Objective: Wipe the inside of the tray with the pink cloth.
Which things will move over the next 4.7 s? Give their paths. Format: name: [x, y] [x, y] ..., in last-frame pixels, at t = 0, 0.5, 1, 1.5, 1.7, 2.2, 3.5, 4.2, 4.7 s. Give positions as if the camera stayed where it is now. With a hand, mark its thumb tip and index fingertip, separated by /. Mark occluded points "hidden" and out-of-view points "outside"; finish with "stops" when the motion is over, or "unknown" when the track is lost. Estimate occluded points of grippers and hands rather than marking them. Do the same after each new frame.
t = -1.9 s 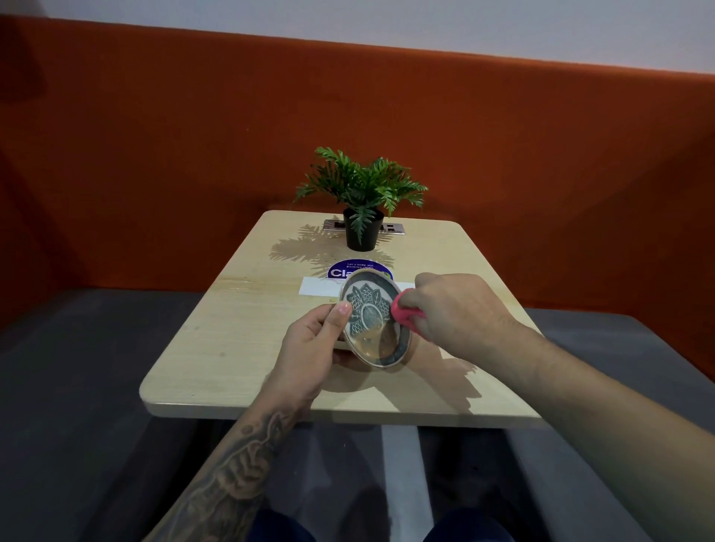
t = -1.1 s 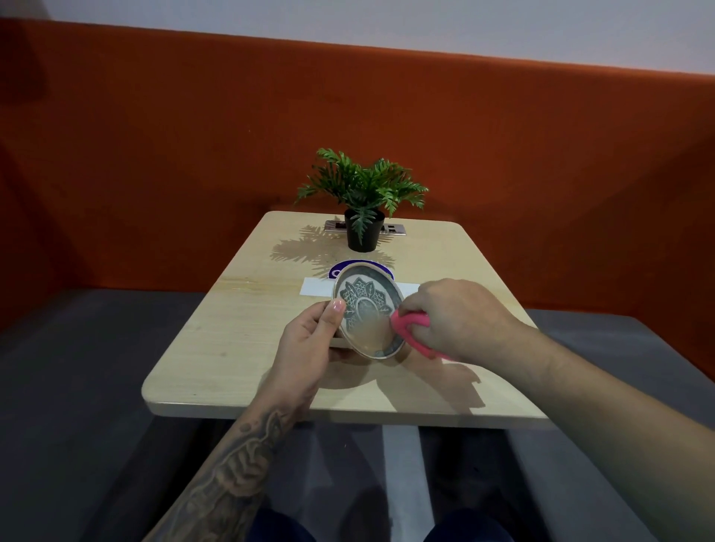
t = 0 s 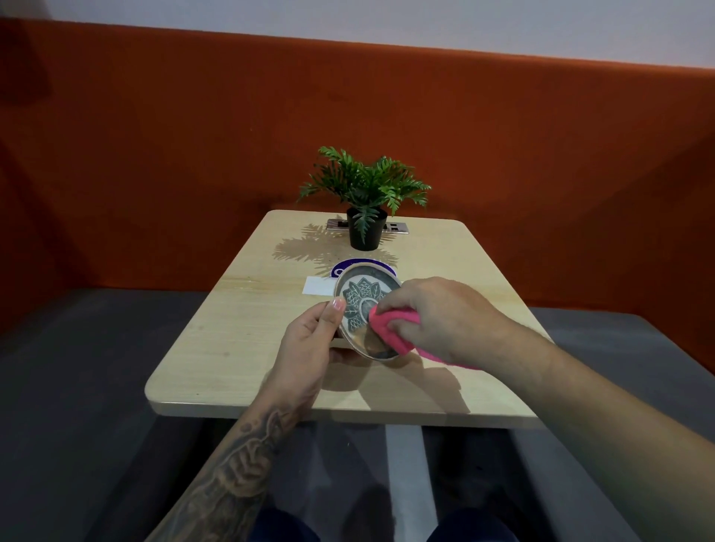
small round patterned ceramic tray: [370, 311] [363, 305] [361, 301] [364, 285] [363, 288] [367, 299] [367, 301] [368, 304] [371, 309]
pink cloth: [392, 330] [382, 329] [378, 324] [370, 332] [371, 336] [373, 340] [385, 337] [391, 341] [401, 316]
right hand: [390, 317]/[371, 307] [377, 318]/[359, 313] [366, 313]/[350, 306] [361, 326]/[342, 314] [361, 330]/[344, 320] [363, 334]/[349, 331] [374, 333]/[364, 327] [383, 336]/[371, 328] [391, 308]/[383, 306]

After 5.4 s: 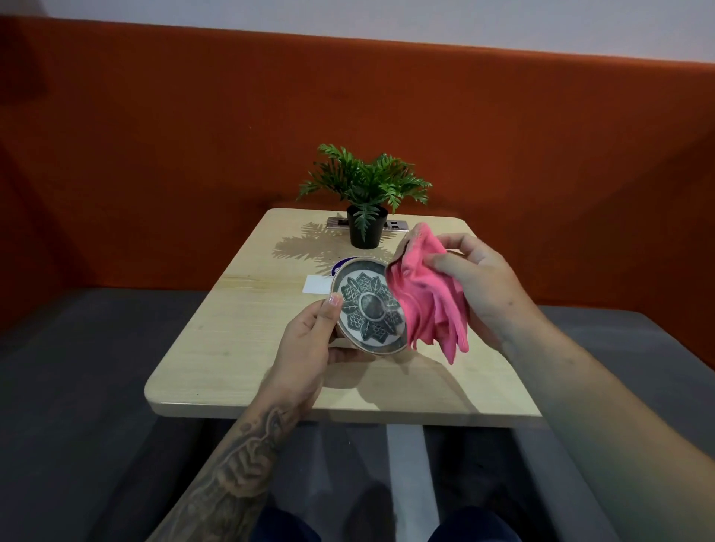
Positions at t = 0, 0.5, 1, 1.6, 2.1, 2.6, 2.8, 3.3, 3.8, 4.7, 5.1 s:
small round patterned ceramic tray: [371, 306] [366, 301] [362, 294] [368, 299] [376, 308] [381, 325] [380, 334] [370, 326] [382, 339] [374, 298] [373, 327]
pink cloth: [428, 294] [422, 325] [433, 288] [417, 302] [417, 306] [405, 293] [391, 296] [412, 326] [420, 318] [414, 327] [428, 308]
left hand: [337, 297]/[357, 308] [334, 298]/[353, 307] [330, 295]/[348, 299] [328, 296]/[350, 300] [337, 301]/[359, 303] [334, 297]/[363, 311] [329, 300]/[358, 315] [319, 298]/[345, 310] [355, 268]/[379, 311] [318, 259]/[354, 278] [348, 244]/[359, 300]
right hand: [424, 258]/[425, 246] [414, 303]/[412, 288] [441, 257]/[447, 258] [408, 282]/[401, 274] [403, 289]/[405, 285] [382, 286]/[379, 275] [368, 290]/[366, 282] [394, 301]/[398, 304] [395, 293]/[397, 293] [404, 300]/[402, 309] [402, 290]/[398, 282]

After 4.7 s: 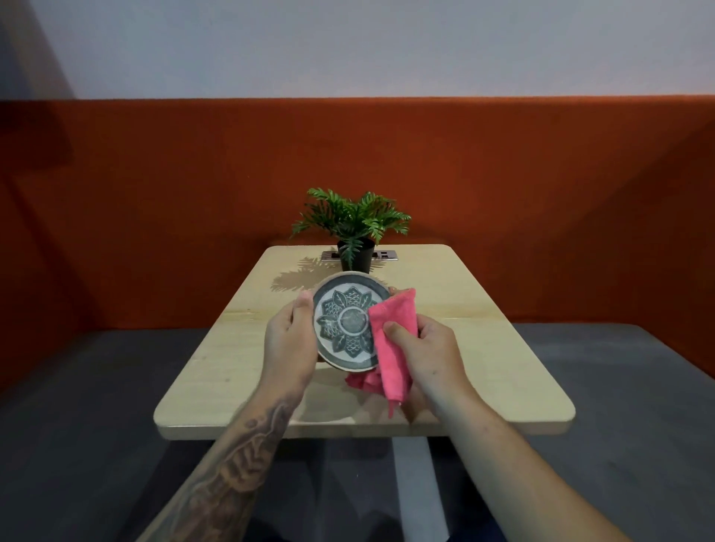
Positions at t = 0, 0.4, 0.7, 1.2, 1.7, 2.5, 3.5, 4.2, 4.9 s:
small round patterned ceramic tray: [353, 321] [352, 347] [363, 347] [354, 319] [357, 337] [353, 294] [357, 301] [391, 292] [428, 280]
pink cloth: [391, 345] [399, 326] [394, 318] [394, 320] [394, 318] [368, 348] [403, 301] [447, 310] [467, 295]
left hand: [302, 289]/[335, 305] [326, 276]/[341, 324] [331, 308]/[348, 332] [323, 309]/[342, 308] [318, 307]/[347, 325] [337, 308]/[344, 295] [320, 302]/[341, 301] [358, 285]/[371, 289] [413, 259]/[410, 275]
right hand: [381, 322]/[379, 329] [376, 312]/[371, 305] [374, 308]/[373, 301] [381, 300]/[381, 304] [377, 302]/[374, 298] [365, 324]/[358, 330] [400, 283]/[395, 284] [437, 284]/[437, 282] [460, 280]/[463, 283]

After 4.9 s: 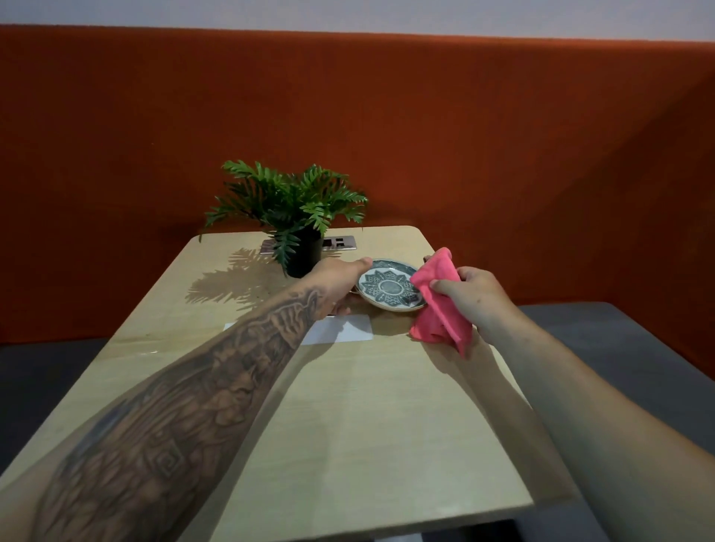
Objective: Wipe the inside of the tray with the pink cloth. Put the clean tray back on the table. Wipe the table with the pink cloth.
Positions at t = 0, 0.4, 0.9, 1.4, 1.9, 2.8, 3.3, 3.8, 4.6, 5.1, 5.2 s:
pink cloth: [440, 302] [438, 295] [438, 298] [346, 345] [294, 380] [256, 382] [277, 433] [238, 455] [232, 390] [246, 400] [263, 388]
left hand: [371, 257]/[369, 276] [377, 260]/[365, 279] [378, 269]/[370, 281] [336, 302]/[337, 303] [261, 319]/[271, 313] [242, 307]/[216, 251] [250, 413]/[257, 405] [185, 432]/[208, 393] [160, 409]/[176, 389] [153, 407]/[173, 388] [154, 405]/[174, 386]
right hand: [431, 282]/[435, 286] [428, 278]/[431, 282] [433, 273]/[432, 273] [354, 319]/[361, 296] [341, 357]/[338, 356] [273, 386]/[276, 357] [278, 407]/[273, 390] [251, 460]/[234, 447] [222, 410]/[213, 408] [243, 413]/[230, 411] [264, 391]/[246, 393]

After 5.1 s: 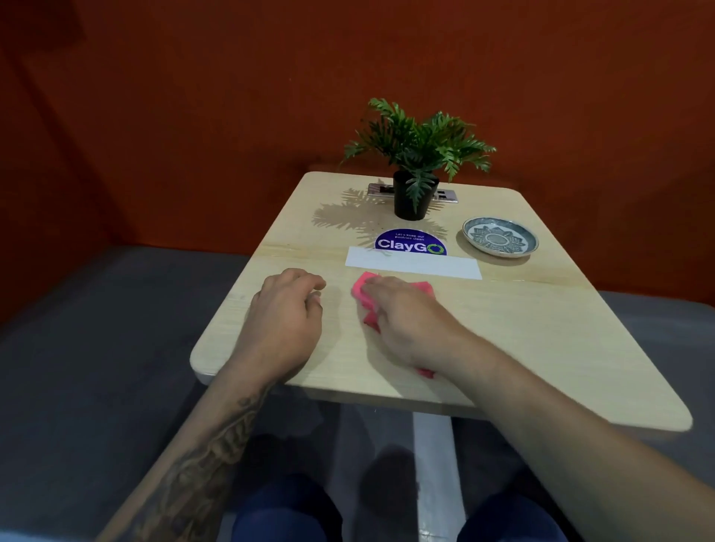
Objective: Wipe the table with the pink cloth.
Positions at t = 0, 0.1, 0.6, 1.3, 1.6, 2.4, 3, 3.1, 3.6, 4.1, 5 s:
pink cloth: [382, 302] [393, 297] [462, 301] [352, 325] [482, 323] [374, 317] [377, 316] [376, 300] [368, 318] [401, 335] [423, 321]
left hand: [312, 292]/[322, 283] [313, 291]/[323, 282] [328, 289]/[332, 280] [315, 260]/[331, 268] [331, 264]/[338, 271] [331, 278]/[336, 279] [314, 296]/[323, 285] [312, 297]/[321, 287] [311, 296]/[319, 287] [316, 297]/[323, 288] [319, 293]/[325, 286]
right hand: [381, 311]/[366, 309] [395, 299]/[378, 299] [449, 310]/[439, 299] [317, 347]/[317, 344] [470, 321]/[457, 314] [345, 331]/[340, 319] [369, 319]/[355, 313] [368, 303]/[354, 301] [343, 337]/[336, 330] [389, 345]/[376, 336] [400, 338]/[391, 326]

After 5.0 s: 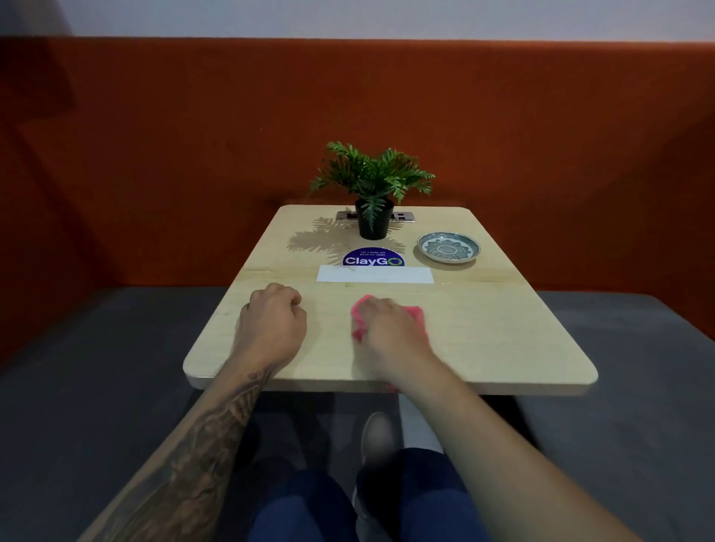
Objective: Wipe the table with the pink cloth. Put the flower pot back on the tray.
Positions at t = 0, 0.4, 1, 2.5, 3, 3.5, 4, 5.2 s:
pink cloth: [383, 321] [379, 346] [379, 346] [379, 346] [379, 346] [378, 314] [357, 244] [373, 252]
green plant in black pot: [374, 198] [374, 198] [374, 198] [455, 210] stops
left hand: [292, 304]/[298, 299] [309, 289]/[306, 281] [359, 224]/[354, 216] [445, 225]/[440, 212] [384, 262]/[382, 262] [359, 268]/[363, 265] [345, 224]/[351, 226] [360, 239]/[360, 244]
right hand: [363, 335]/[355, 326] [383, 278]/[385, 267] [388, 221]/[399, 218] [463, 232]/[470, 218] [399, 281]/[406, 281] [377, 290]/[377, 293] [361, 227]/[353, 236] [373, 245]/[369, 247]

